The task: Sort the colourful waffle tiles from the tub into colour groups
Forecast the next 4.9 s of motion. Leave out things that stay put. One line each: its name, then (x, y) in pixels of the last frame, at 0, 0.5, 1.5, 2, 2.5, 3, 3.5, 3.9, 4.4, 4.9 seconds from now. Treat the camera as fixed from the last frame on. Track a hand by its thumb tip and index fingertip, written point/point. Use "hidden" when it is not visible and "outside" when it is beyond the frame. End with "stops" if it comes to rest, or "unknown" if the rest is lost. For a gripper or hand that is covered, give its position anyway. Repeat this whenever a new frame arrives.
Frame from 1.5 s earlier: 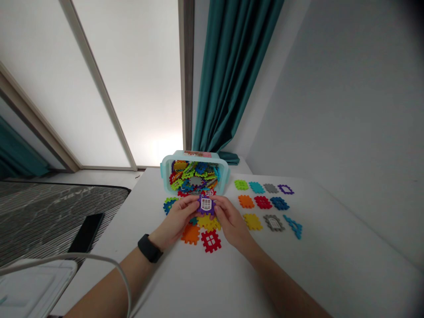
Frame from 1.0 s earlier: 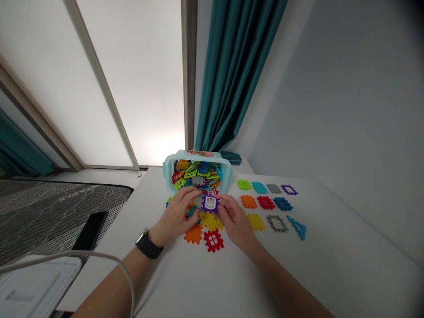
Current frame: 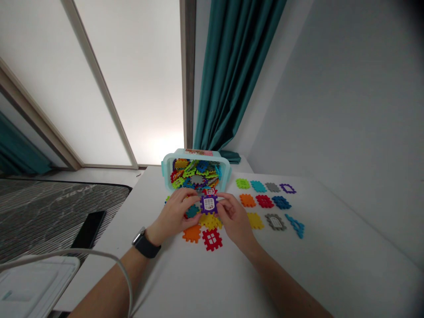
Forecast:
purple tile with white window: (209, 204) (206, 202) (214, 204) (254, 204) (303, 194) (292, 187) (289, 188) stops
left hand: (199, 213)/(201, 203) (197, 210)/(199, 200) (207, 213)/(209, 196) (246, 213)/(247, 199) (274, 204)/(280, 197) (278, 194)/(281, 191) (281, 190)/(283, 186) stops
right hand: (217, 205)/(214, 197) (218, 210)/(209, 203) (217, 204)/(213, 192) (259, 216)/(254, 196) (303, 200)/(302, 189) (296, 192)/(295, 183) (294, 195)/(290, 187) (294, 193)/(289, 188) (290, 194)/(288, 189) (289, 193)/(287, 189)

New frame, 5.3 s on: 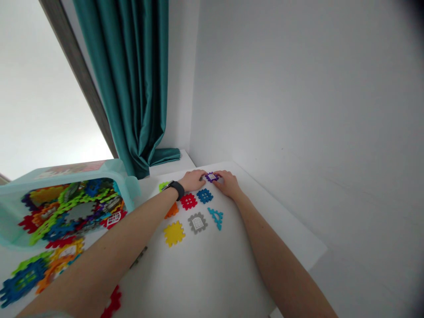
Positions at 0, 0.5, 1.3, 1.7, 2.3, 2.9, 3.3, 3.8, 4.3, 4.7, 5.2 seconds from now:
turquoise solid square tile: (71, 278) (71, 278) (71, 278) (71, 278) (71, 278) (66, 279) (54, 269) (64, 271) (72, 261) stops
left hand: (204, 181)/(208, 176) (198, 183)/(202, 178) (134, 197)/(144, 196) (39, 221)/(60, 217) (40, 264)/(61, 253) (57, 298)/(65, 284) (51, 285)/(53, 267) (51, 289)/(58, 265) (55, 277)/(57, 281) (50, 276)/(68, 255) (53, 277)/(64, 248)
right hand: (214, 182)/(212, 175) (214, 179)/(213, 174) (161, 194)/(152, 193) (103, 211)/(91, 210) (114, 232)/(107, 230) (97, 281)/(92, 272) (95, 273)/(92, 263) (89, 267)/(71, 273) (87, 264)/(77, 255) (86, 267)/(75, 251) (84, 265)/(73, 250)

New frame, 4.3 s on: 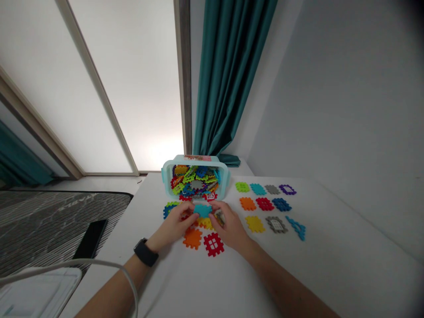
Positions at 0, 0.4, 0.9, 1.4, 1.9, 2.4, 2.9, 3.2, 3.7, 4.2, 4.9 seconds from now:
left hand: (198, 215)/(196, 218) (198, 212)/(198, 206) (197, 214)/(198, 201) (195, 219)/(200, 204) (195, 216)/(199, 209) (193, 208)/(196, 206) (196, 206)/(198, 203) (200, 208)/(203, 199) (196, 210)/(199, 199) (197, 215)/(199, 200) (200, 219)/(202, 204)
right hand: (212, 215)/(208, 207) (211, 217)/(206, 205) (211, 215)/(205, 204) (210, 212)/(210, 204) (210, 210)/(213, 207) (209, 212)/(212, 200) (208, 212)/(210, 209) (210, 207)/(214, 211) (211, 206)/(215, 210) (211, 209)/(214, 212) (213, 217)/(208, 206)

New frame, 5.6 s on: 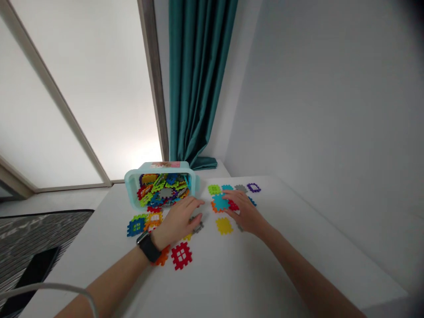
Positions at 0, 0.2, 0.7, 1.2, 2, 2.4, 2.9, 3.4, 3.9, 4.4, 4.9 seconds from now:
turquoise solid square tile: (221, 202) (234, 191) (230, 189) stops
left hand: (200, 216)/(204, 208) (213, 205)/(217, 203) (221, 192)/(225, 189) (225, 193)/(227, 189) (224, 191)/(226, 188) (225, 191)/(225, 189) (225, 190)/(226, 188) (225, 191)/(227, 186) (226, 190)/(227, 188) (213, 196)/(215, 199) (162, 199)/(164, 203)
right hand: (226, 208)/(222, 201) (238, 198)/(234, 192) (235, 194)/(231, 189) (235, 195)/(230, 190) (233, 194)/(229, 188) (233, 194)/(229, 186) (234, 195)/(228, 185) (234, 195)/(227, 184) (235, 190)/(230, 181) (226, 195)/(219, 193) (187, 202)/(180, 197)

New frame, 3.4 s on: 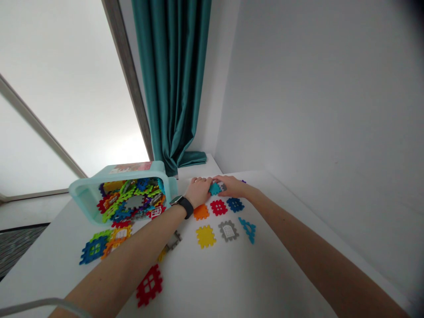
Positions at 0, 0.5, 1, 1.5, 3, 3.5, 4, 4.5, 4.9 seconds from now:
dark blue window tile: (93, 250) (93, 250) (93, 250) hidden (87, 249) (123, 246) (123, 249) (133, 240) (131, 237)
left hand: (209, 192)/(211, 186) (208, 192)/(210, 189) (189, 204)/(192, 207) (120, 216)/(125, 220) (84, 264)/(86, 254) (116, 262)/(112, 249) (114, 267)/(112, 255) (125, 257)/(123, 236) (125, 255)/(121, 229)
right hand: (220, 196)/(212, 183) (220, 191)/(214, 181) (205, 202)/(198, 199) (153, 217)/(145, 211) (134, 260)/(131, 239) (139, 249)/(125, 246) (133, 254)/(124, 258) (136, 239)/(141, 250) (128, 242)/(137, 251)

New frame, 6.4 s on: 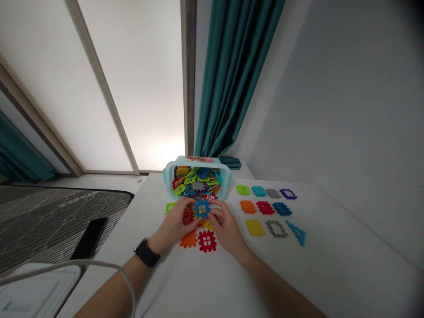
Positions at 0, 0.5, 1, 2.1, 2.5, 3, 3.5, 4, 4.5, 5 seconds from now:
dark blue window tile: (202, 209) (201, 209) (203, 212) (201, 212) (206, 211) (205, 212) (205, 216) (204, 220) (247, 217) (297, 204)
left hand: (196, 220)/(197, 205) (194, 219)/(195, 206) (196, 221)/(197, 207) (201, 211)/(193, 215) (199, 209)/(198, 210) (199, 214)/(197, 215) (200, 227)/(203, 204) (201, 232)/(204, 212) (245, 229)/(244, 208) (275, 207)/(276, 201)
right hand: (209, 214)/(209, 206) (210, 220)/(206, 208) (209, 222)/(207, 209) (207, 213)/(208, 218) (209, 211)/(214, 219) (213, 209)/(212, 218) (209, 226)/(208, 214) (212, 232)/(204, 215) (252, 227)/(247, 211) (302, 213)/(298, 201)

